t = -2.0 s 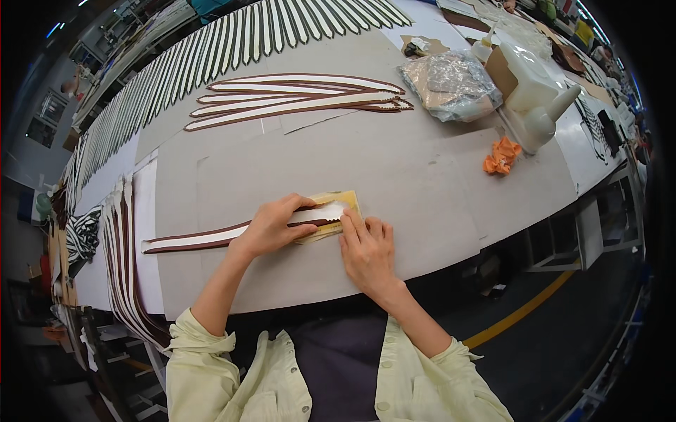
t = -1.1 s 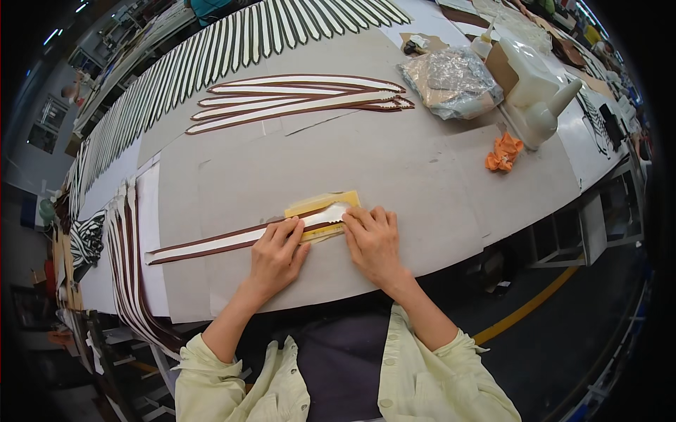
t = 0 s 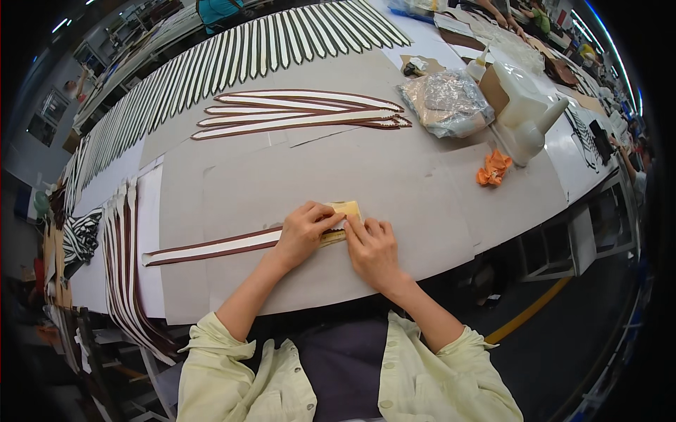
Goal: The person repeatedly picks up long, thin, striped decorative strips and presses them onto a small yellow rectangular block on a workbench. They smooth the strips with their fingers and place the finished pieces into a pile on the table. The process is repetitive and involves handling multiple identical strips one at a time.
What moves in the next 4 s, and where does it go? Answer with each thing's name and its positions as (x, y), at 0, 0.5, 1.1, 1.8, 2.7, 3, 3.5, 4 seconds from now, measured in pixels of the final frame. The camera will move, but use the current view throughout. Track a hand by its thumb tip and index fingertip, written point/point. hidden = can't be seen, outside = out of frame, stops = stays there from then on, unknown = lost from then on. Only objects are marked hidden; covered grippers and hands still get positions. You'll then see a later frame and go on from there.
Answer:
left hand: (327, 226)/(341, 215) (326, 233)/(335, 216) (322, 236)/(331, 216) (320, 239)/(330, 216) (318, 240)/(329, 219) (317, 242)/(328, 218) (338, 255)/(331, 232) (344, 256)/(337, 230)
right hand: (353, 241)/(350, 223) (351, 248)/(347, 224) (346, 247)/(342, 227) (343, 244)/(335, 227) (342, 245)/(338, 230) (340, 234)/(338, 226) (340, 226)/(344, 224) (345, 224)/(351, 220)

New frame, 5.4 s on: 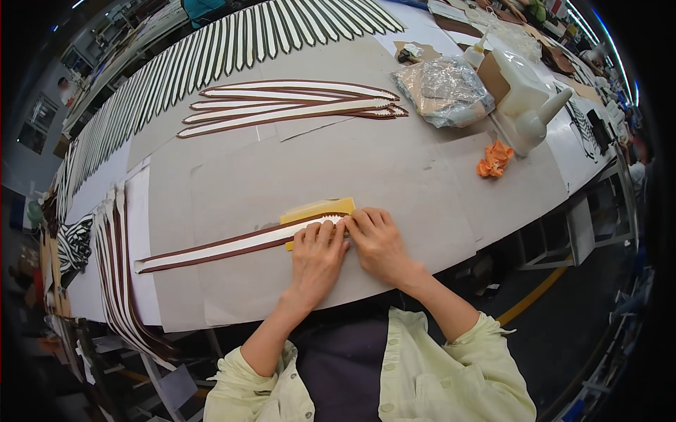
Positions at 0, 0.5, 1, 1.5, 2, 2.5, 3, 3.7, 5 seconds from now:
white strip with brown edges: (241, 245) (240, 245) (185, 233) (111, 230) (166, 273) (239, 235) (244, 237) (246, 237) (237, 246)
left hand: (345, 245)/(344, 222) (283, 238)/(274, 230) (162, 223)/(126, 209) (40, 305)/(36, 276) (74, 288)/(70, 292) (321, 221)/(316, 210) (315, 218)/(310, 214) (319, 227)/(311, 210) (301, 249)/(303, 227)
right hand: (357, 239)/(350, 219) (364, 238)/(355, 218) (280, 252)/(282, 210) (231, 259)/(235, 210) (297, 256)/(295, 249) (345, 212)/(346, 197) (352, 247)/(348, 227) (350, 249)/(345, 222) (346, 236)/(343, 222)

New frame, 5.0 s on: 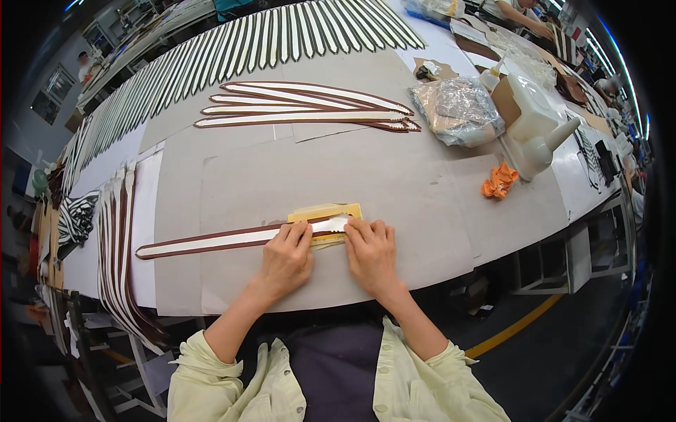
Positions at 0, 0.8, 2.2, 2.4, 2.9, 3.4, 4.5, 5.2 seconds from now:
left hand: (305, 249)/(309, 227) (333, 224)/(345, 214) (325, 239)/(332, 218) (326, 239)/(333, 216) (330, 239)/(335, 220) (319, 260)/(328, 234) (331, 255)/(342, 229) (340, 249)/(345, 225)
right hand: (349, 240)/(348, 227) (351, 239)/(349, 226) (352, 244)/(348, 224) (352, 242)/(346, 223) (352, 244)/(347, 230) (345, 229)/(347, 227) (348, 218)/(349, 214) (372, 227)/(361, 214)

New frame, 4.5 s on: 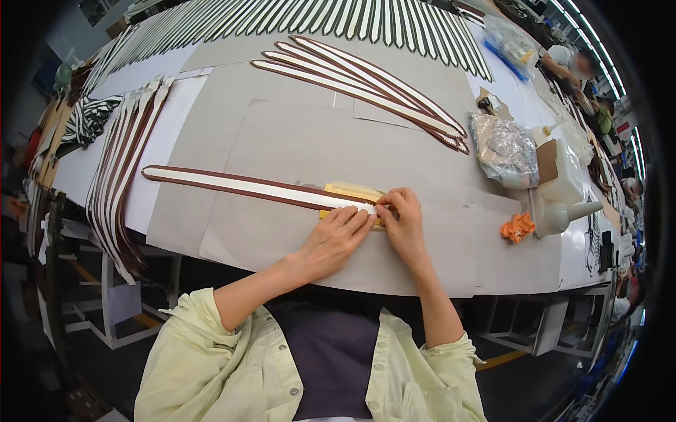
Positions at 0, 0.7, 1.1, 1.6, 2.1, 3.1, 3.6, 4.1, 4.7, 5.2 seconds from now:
white strip with brown edges: (261, 189) (261, 190) (261, 189) (261, 190) (262, 191) (258, 186) (306, 124) (352, 90) stops
white strip with brown edges: hidden hidden hidden hidden hidden (120, 179) (120, 179) (124, 175) (122, 182) (222, 255)
left hand: (351, 238)/(371, 217) (361, 235)/(375, 214) (361, 235)/(377, 212) (362, 236)/(378, 214) (361, 234)/(380, 214) (315, 206)/(314, 191) (211, 120)/(220, 89) (147, 170)/(136, 165) (141, 171)/(129, 165) (249, 270)/(248, 235)
right hand: (378, 209)/(381, 205) (398, 225)/(393, 209) (397, 241)/(387, 217) (387, 235)/(385, 214) (387, 234)/(385, 209) (370, 219)/(370, 205) (425, 178)/(421, 168) (427, 137)/(430, 126) (398, 224)/(398, 216) (321, 189)/(299, 187)

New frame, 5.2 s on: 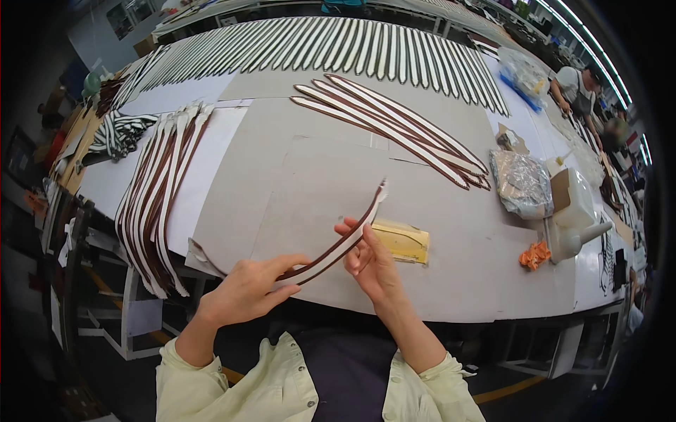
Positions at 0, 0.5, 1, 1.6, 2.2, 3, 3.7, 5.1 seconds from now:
white strip with brown edges: (290, 279) (333, 226) (340, 227) (354, 228) (361, 229) (353, 228) (341, 225) (335, 225)
left hand: (300, 294)/(302, 263) (199, 207)/(197, 171) (392, 238)/(390, 228) (391, 241)/(393, 232) (387, 248)/(390, 227) (376, 242)/(391, 231) (386, 237)/(384, 230) (396, 249)/(410, 241)
right hand: (369, 225)/(348, 222) (369, 228)/(356, 235) (394, 277)/(400, 259) (393, 273)/(405, 253) (399, 272)/(410, 252) (403, 269)/(412, 251) (407, 256)/(409, 251) (409, 266)/(413, 249)

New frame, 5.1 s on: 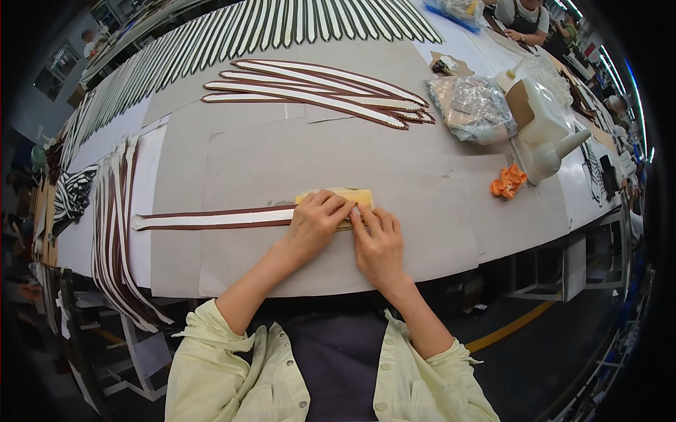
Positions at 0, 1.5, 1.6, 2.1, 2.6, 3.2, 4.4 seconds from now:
left hand: (338, 216)/(350, 203) (320, 216)/(328, 199) (319, 216)/(329, 198) (319, 223)/(331, 199) (317, 227)/(328, 201) (320, 228)/(329, 202) (316, 245)/(329, 218)
right hand: (359, 230)/(356, 211) (356, 235)/(352, 212) (356, 236)/(351, 214) (356, 233)/(350, 215) (356, 234)/(347, 214) (357, 234)/(350, 214) (348, 213)/(352, 211)

